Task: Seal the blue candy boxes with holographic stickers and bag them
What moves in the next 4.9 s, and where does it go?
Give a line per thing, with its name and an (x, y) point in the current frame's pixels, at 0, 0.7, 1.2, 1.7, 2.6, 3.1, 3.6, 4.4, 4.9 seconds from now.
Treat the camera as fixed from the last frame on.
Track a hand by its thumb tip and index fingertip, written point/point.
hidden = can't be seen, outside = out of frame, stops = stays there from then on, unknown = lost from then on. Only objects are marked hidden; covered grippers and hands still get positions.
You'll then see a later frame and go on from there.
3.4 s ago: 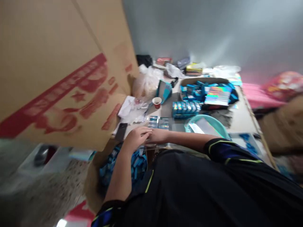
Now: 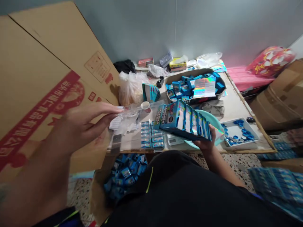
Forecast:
row of blue candy boxes (first): (186, 121) (185, 114) (178, 125) (161, 143) (168, 141) (166, 139) (164, 145) (165, 146) (160, 151)
clear plastic bag (first): (138, 115) (161, 108) (155, 116) (149, 123) (158, 107) (146, 94) (150, 111) (153, 121) (148, 133)
left hand: (115, 118)/(120, 112) (161, 117)/(166, 106) (159, 117)/(156, 117) (141, 119)/(144, 120) (154, 124)/(158, 124) (148, 137)/(147, 136) (142, 132)/(146, 114) (150, 156)/(150, 134) (147, 163)/(142, 157)
right hand: (206, 124)/(195, 123) (206, 121)/(194, 119) (199, 129)/(189, 125) (191, 135)/(170, 131) (174, 114)/(166, 118) (167, 110)/(162, 108) (163, 121)/(160, 120) (167, 118)/(158, 124) (156, 132)/(150, 129)

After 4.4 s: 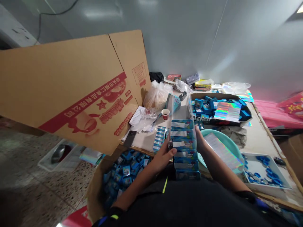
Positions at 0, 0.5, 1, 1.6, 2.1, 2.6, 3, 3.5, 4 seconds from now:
row of blue candy boxes (first): (185, 149) (179, 153) (178, 149) (174, 147) (171, 145) (167, 144) (168, 141) stops
clear plastic bag (first): (181, 123) (175, 131) (174, 139) (172, 141) (170, 142) (167, 143) (167, 139) stops
left hand: (175, 150)/(175, 133) (168, 157)/(166, 150) (168, 164)/(168, 156) unknown
right hand: (194, 124)/(182, 128) (183, 132)/(174, 130) (182, 141)/(175, 142) unknown

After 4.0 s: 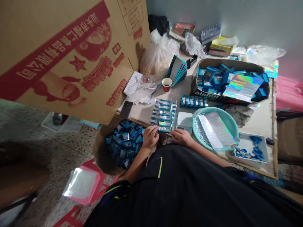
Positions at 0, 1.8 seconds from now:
row of blue candy boxes (first): (165, 115) (157, 111)
clear plastic bag (first): (165, 114) (157, 110)
left hand: (156, 132)/(158, 126) (151, 131)/(147, 118)
right hand: (172, 135)/(168, 133) (162, 120)/(166, 116)

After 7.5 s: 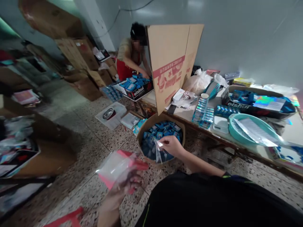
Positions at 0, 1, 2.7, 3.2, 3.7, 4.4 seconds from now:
clear plastic bag (second): (152, 154) (164, 132) (172, 122) (172, 122) (171, 121) (172, 119)
yellow sticker sheet: hidden hidden (152, 98) (152, 98) (151, 98) (157, 133)
left hand: (133, 173)/(133, 167) (168, 133)/(166, 126) (154, 100)/(153, 99) (153, 99)/(153, 100) (150, 98)/(151, 99) (152, 132)/(153, 135)
right hand: (156, 145)/(157, 147) (163, 129)/(166, 132) (174, 116)/(174, 118) unknown

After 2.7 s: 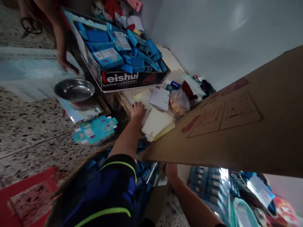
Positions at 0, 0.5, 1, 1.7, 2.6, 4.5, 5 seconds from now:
clear plastic bag (second): (159, 173) (158, 172) (157, 170) (167, 190) outside outside outside
yellow sticker sheet: (143, 98) (143, 99) (141, 99) outside (190, 145) stops
left hand: (146, 109)/(145, 107) (144, 108)/(144, 108) (141, 106)/(142, 106) outside outside outside outside

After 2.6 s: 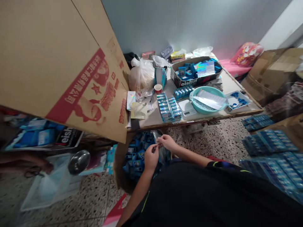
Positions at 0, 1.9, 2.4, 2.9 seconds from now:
clear plastic bag (second): (160, 146) (171, 142) (177, 163) (184, 162)
left hand: (159, 146)/(159, 145) (182, 164)/(181, 158) (150, 175)/(151, 174) (180, 171)/(180, 166)
right hand: (157, 138)/(160, 141) (159, 140)/(155, 139) (167, 173)/(160, 178) (177, 176)/(171, 175)

